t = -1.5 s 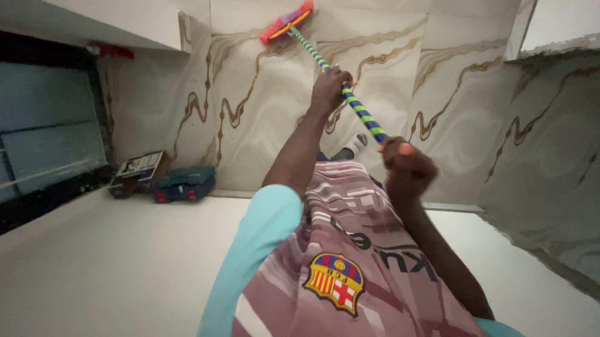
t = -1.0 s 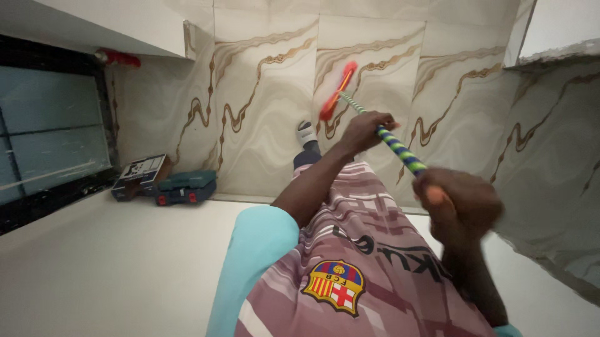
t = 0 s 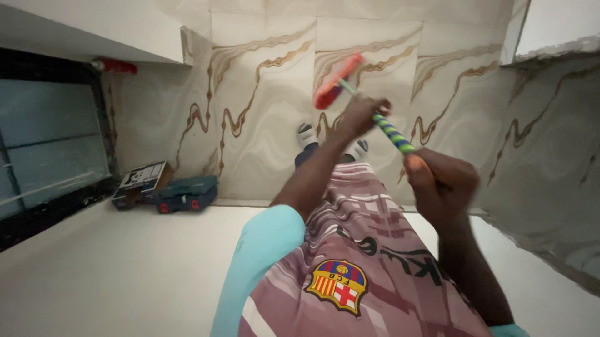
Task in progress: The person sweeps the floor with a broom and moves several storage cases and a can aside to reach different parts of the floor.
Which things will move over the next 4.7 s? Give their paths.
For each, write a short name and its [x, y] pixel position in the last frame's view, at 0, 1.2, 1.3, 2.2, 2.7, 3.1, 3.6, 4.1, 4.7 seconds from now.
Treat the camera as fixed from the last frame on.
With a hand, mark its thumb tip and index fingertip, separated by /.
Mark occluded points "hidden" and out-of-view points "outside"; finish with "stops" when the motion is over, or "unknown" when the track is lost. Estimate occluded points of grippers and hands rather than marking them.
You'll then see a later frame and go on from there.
red broom with green and blue striped handle: [361, 98] [295, 83] [284, 68] [338, 54] [332, 13] outside outside outside outside
left hand: [387, 113]/[385, 107] [330, 94]/[330, 85] [322, 81]/[319, 73] [365, 77]/[364, 74] [359, 30]/[357, 28] [454, 30]/[429, 39] [373, 19]/[357, 29] outside [385, 17]/[375, 22]
right hand: [411, 156]/[411, 172] [339, 119]/[340, 137] [334, 113]/[335, 129] [407, 86]/[400, 108] [396, 49]/[392, 64] [576, 21]/[539, 73] outside/[389, 35] outside/[433, 6] outside/[420, 17]

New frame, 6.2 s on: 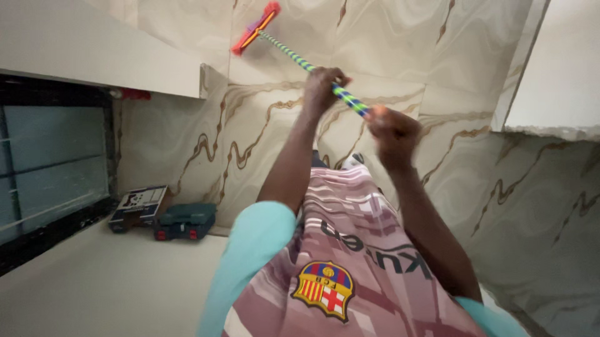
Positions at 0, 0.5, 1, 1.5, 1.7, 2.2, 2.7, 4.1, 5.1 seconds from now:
red broom with green and blue striped handle: [306, 66] [383, 110] [351, 73] [346, 94] [324, 143] [281, 221] [252, 230] [242, 143] [229, 81]
left hand: [352, 79]/[342, 81] [435, 128]/[417, 131] [398, 86]/[384, 88] [410, 81]/[400, 87] [381, 122]/[373, 127] [293, 198]/[289, 204] [253, 206]/[251, 204] [265, 120]/[262, 117] [232, 74]/[226, 79]
right hand: [380, 115]/[373, 127] [457, 167]/[450, 182] [456, 89]/[448, 119] [576, 104]/[553, 114] [557, 81]/[524, 116] [298, 186]/[328, 198] [225, 199]/[245, 201] [240, 140]/[263, 153] [169, 94]/[158, 82]

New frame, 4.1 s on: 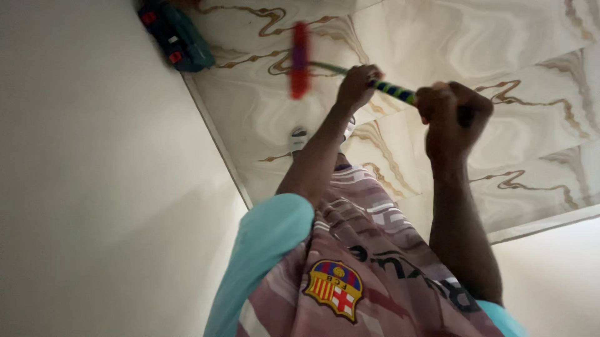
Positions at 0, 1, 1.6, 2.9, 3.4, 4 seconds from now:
red broom with green and blue striped handle: [341, 70] [402, 29] outside [371, 3] stops
left hand: [375, 82]/[380, 78] [431, 28]/[420, 23] outside [327, 25]/[329, 11] [345, 62]/[334, 15] [222, 25]/[219, 16]
right hand: [445, 85]/[436, 115] outside outside outside [358, 20]/[334, 26] outside

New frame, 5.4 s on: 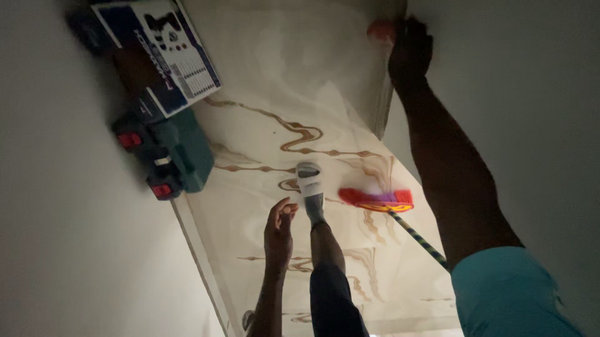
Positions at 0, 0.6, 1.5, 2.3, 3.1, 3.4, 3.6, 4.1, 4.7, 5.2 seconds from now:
red spray can: [384, 32] [366, 73] outside [218, 291] [214, 291] [220, 285] stops
left hand: [286, 210]/[289, 200] [283, 226]/[281, 215] [222, 328]/[227, 310] [219, 301]/[222, 292] [208, 307]/[217, 293] [208, 306]/[217, 292] [209, 307]/[217, 292] [222, 319]/[221, 311] [237, 303]/[231, 295] [203, 238]/[205, 228]
right hand: [399, 36]/[403, 20] [373, 95]/[382, 75] outside/[224, 328] [224, 306]/[221, 297] [221, 305]/[216, 298] [229, 298]/[222, 284] [229, 300]/[221, 287] [245, 293]/[245, 278] [221, 232]/[227, 228] [197, 165]/[198, 159]

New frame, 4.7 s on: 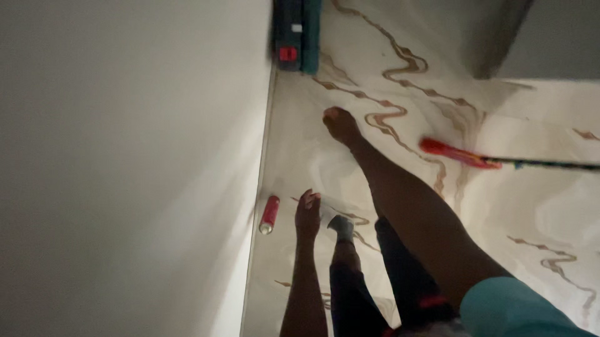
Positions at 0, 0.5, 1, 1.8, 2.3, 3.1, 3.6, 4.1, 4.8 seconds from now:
slim teal tool case: [311, 33] [311, 33] [314, 45] [334, 109] [321, 156] [290, 175] [277, 171] [273, 174] [269, 176]
left hand: [320, 195]/[314, 187] [324, 95]/[320, 93] [319, 108]/[317, 107] [321, 152]/[313, 151] [309, 199]/[302, 194] [319, 266]/[316, 262] [312, 271]/[307, 264] [311, 264]/[307, 257] [317, 226]/[311, 218]
right hand: [324, 114]/[327, 116] [317, 43]/[318, 39] [305, 27]/[306, 23] [324, 115]/[329, 113] [313, 167]/[317, 164] [283, 184]/[286, 179] [272, 177]/[274, 172] [268, 180]/[270, 175] [307, 136]/[300, 136]

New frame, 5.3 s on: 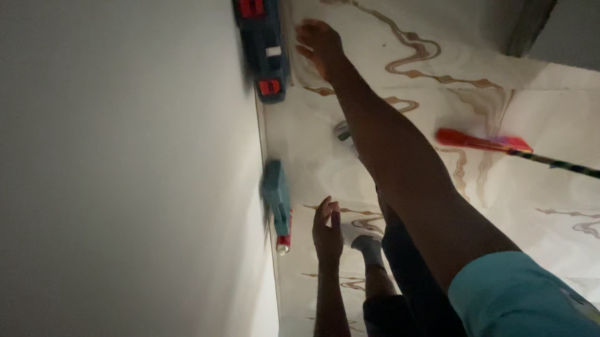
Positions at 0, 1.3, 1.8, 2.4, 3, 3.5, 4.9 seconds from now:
dark blue tool case with red latches: [262, 49] [262, 49] [262, 49] [262, 49] [268, 49] [289, 56] outside
blue and white cardboard box sleeve: hidden outside [372, 78] [327, 171] [303, 200] [303, 205] outside
left hand: [336, 210]/[329, 199] [320, 145]/[310, 130] [320, 158]/[326, 143] [309, 214]/[321, 200] [305, 248]/[305, 239] [311, 250]/[303, 246] outside
right hand: [308, 32]/[306, 24] [407, 45]/[403, 37] [410, 155]/[406, 141] [360, 189]/[356, 172] [273, 74]/[272, 63] [271, 66]/[270, 53] outside

